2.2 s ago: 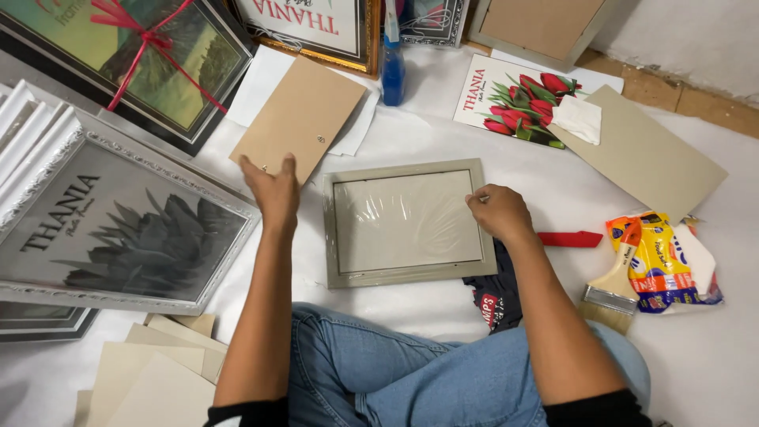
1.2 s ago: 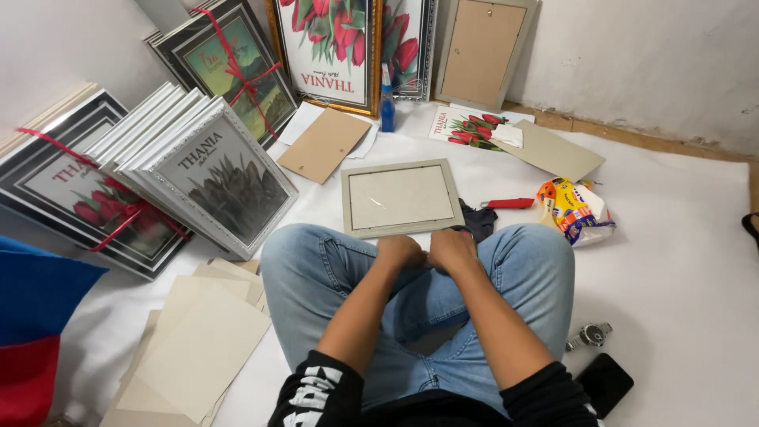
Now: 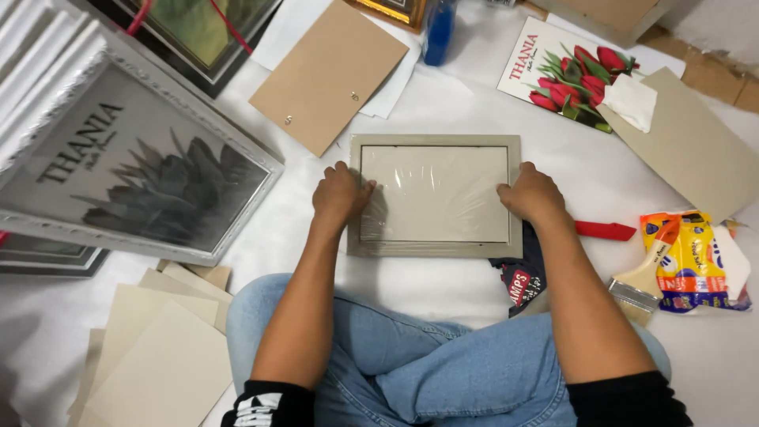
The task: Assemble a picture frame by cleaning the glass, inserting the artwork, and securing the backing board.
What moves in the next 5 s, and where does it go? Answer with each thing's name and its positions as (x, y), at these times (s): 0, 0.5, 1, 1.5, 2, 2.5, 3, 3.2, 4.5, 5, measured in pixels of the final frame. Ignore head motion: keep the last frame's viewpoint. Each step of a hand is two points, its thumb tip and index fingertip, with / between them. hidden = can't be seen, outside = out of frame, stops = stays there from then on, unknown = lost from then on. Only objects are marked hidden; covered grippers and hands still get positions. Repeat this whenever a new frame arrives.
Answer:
grey-green picture frame: (435, 196) (425, 223) (421, 229) (421, 229) (421, 229) (421, 229) (424, 225) (424, 226) (427, 198) (428, 205)
clear plastic film: (433, 196) (423, 222) (418, 232) (419, 230) (417, 228) (420, 271) (420, 284) stops
left hand: (373, 187)/(344, 178) (374, 240)/(349, 203) (378, 268)/(374, 253) (370, 215)/(367, 190) (370, 209)/(372, 209) (401, 266)/(380, 280) (353, 217)/(332, 223) (354, 219)/(339, 226) (389, 219)/(355, 177) (380, 227)/(358, 184)
right hand: (503, 190)/(522, 172) (484, 219)/(508, 197) (458, 267)/(467, 253) (459, 216)/(469, 188) (461, 219)/(461, 217) (451, 259)/(455, 266) (491, 226)/(506, 227) (483, 225)/(501, 224) (451, 227)/(483, 181) (456, 239)/(495, 186)

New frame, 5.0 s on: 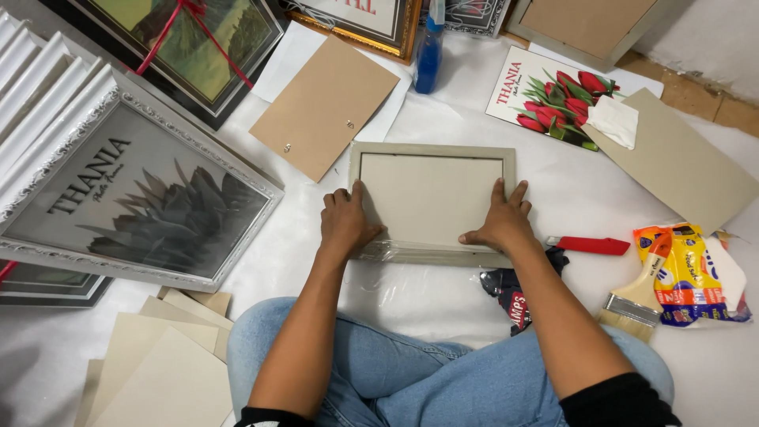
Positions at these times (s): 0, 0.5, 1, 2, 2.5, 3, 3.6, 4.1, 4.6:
grey cardboard sheet: (431, 200) (426, 200) (436, 196) (662, 161) stops
dark navy cloth: (512, 293) (512, 293) (512, 293) (512, 293) (585, 274) (445, 185) (432, 191) (398, 211) (418, 197)
left hand: (384, 229)/(360, 185) (387, 232)/(366, 190) (387, 227)/(365, 186) (386, 208)/(349, 181) (384, 205)/(354, 180) (414, 190)/(429, 191) (408, 196)/(381, 173) (365, 213)/(358, 198) (368, 211)/(358, 193)
right hand: (463, 238)/(502, 183) (458, 234)/(484, 184) (484, 188)/(491, 168) (555, 262)/(575, 250) (574, 257)/(598, 243) (451, 168)/(462, 167) (436, 195)/(441, 176) (414, 225)/(401, 215) (431, 218)/(428, 200)

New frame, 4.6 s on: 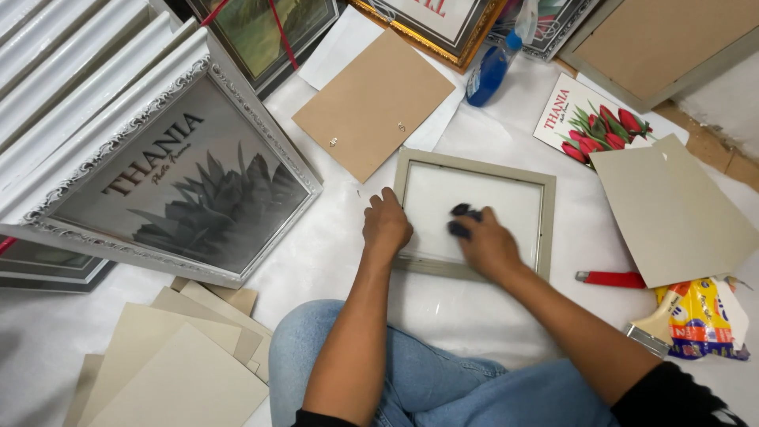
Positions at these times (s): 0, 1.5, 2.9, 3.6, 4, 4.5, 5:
dark navy cloth: (464, 222) (463, 188) (458, 214) (530, 194) (438, 225) (480, 229) (538, 234)
right hand: (463, 241)/(461, 223) (461, 208)/(459, 197) (455, 236)/(454, 224) (511, 208)/(517, 198) (440, 250)/(436, 237) (466, 246)/(466, 232) (524, 252)/(528, 239)

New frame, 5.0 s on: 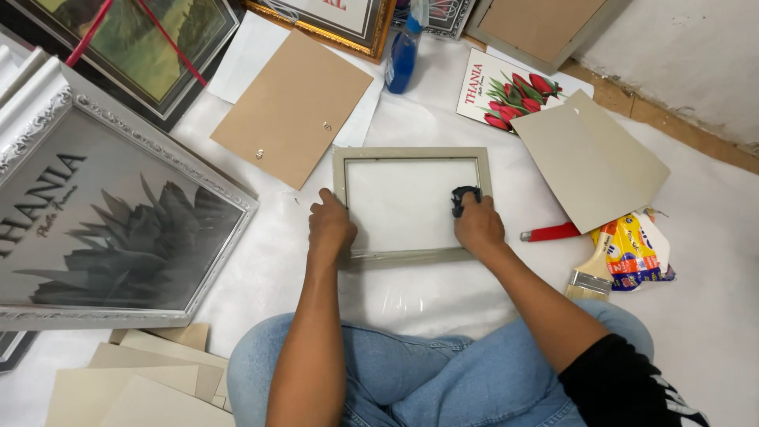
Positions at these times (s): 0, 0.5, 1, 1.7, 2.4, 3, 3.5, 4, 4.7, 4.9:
dark navy cloth: (465, 200) (393, 175) (541, 194) (532, 200) stops
orange-tipped paintbrush: (593, 270) (593, 270) (593, 270) (590, 272) (400, 204) (485, 193) (481, 181) (401, 199) (469, 185) (493, 170)
left hand: (346, 228)/(330, 204) (353, 228)/(334, 201) (352, 229)/(333, 200) (358, 218)/(324, 199) (345, 267)/(311, 207) (355, 271)/(313, 207) (346, 217)/(318, 206) (345, 224)/(327, 204) stops
right hand: (460, 220)/(462, 207) (396, 194)/(390, 185) (547, 195)/(556, 174) (567, 289)/(593, 280) (405, 211)/(404, 196) (492, 202)/(497, 200) (478, 189)/(473, 177) (406, 199)/(402, 186) (485, 182)/(480, 169) (494, 179)/(490, 166)

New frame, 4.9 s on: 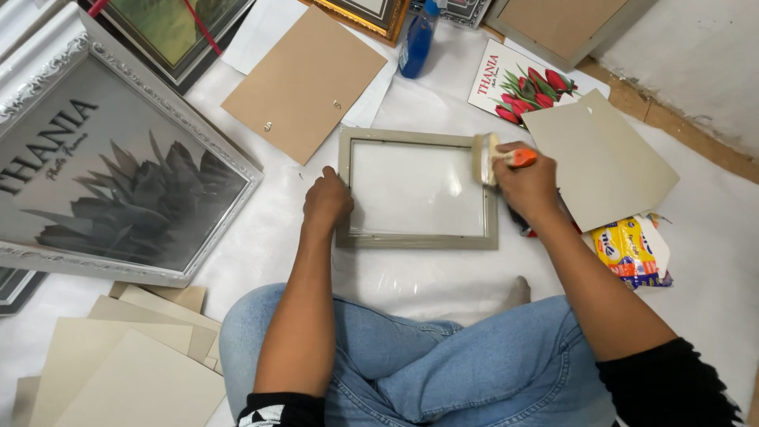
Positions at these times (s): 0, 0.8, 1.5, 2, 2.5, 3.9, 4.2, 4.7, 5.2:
orange-tipped paintbrush: (498, 159) (403, 188) (479, 194) (458, 181) (382, 139) (475, 191) (416, 186) (490, 161) (463, 149)
right hand: (498, 169)/(496, 155) (409, 194)/(405, 178) (481, 194)/(477, 186) (450, 188)/(450, 181) (391, 140)/(386, 130) (480, 190)/(476, 179) (417, 196)/(416, 188) (480, 168)/(479, 160) (465, 148)/(463, 142)

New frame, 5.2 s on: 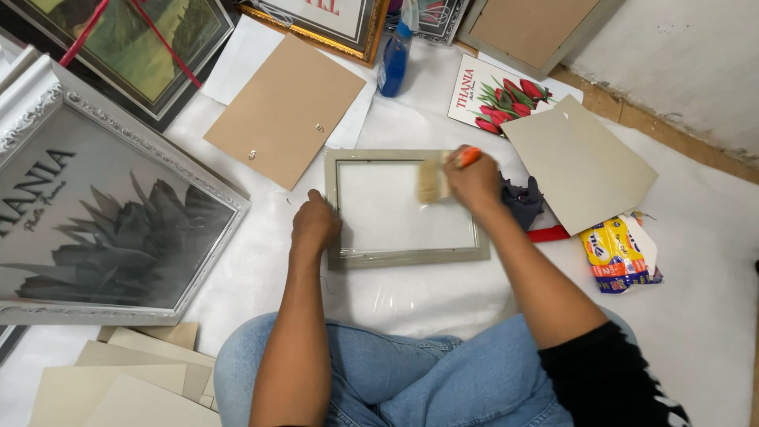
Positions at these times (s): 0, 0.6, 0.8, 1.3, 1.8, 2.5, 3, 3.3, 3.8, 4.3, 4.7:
dark navy cloth: (522, 202) (522, 202) (522, 202) (522, 202) (522, 202) (522, 202) (505, 204) (451, 200) (416, 179) (364, 192) (455, 186)
orange-tipped paintbrush: (444, 172) (483, 213) (422, 219) (472, 181) (372, 187) (547, 270) (550, 285) (550, 285) (550, 285) (550, 285) hidden
left hand: (335, 226)/(320, 206) (335, 225)/(317, 206) (338, 225)/(321, 205) (336, 223)/(319, 203) (339, 221)/(314, 189) (346, 230)/(320, 196) (336, 227)/(315, 199) (333, 222)/(316, 196) (337, 224)/(324, 192) stops
right hand: (446, 170)/(443, 164) (475, 219)/(473, 216) (417, 229)/(418, 221) (466, 182)/(464, 177) (369, 193)/(366, 185) (536, 275)/(532, 268) (509, 222)/(513, 190) (453, 219)/(455, 200) (417, 209)/(411, 187) (359, 219)/(355, 199) (456, 205)/(452, 188)

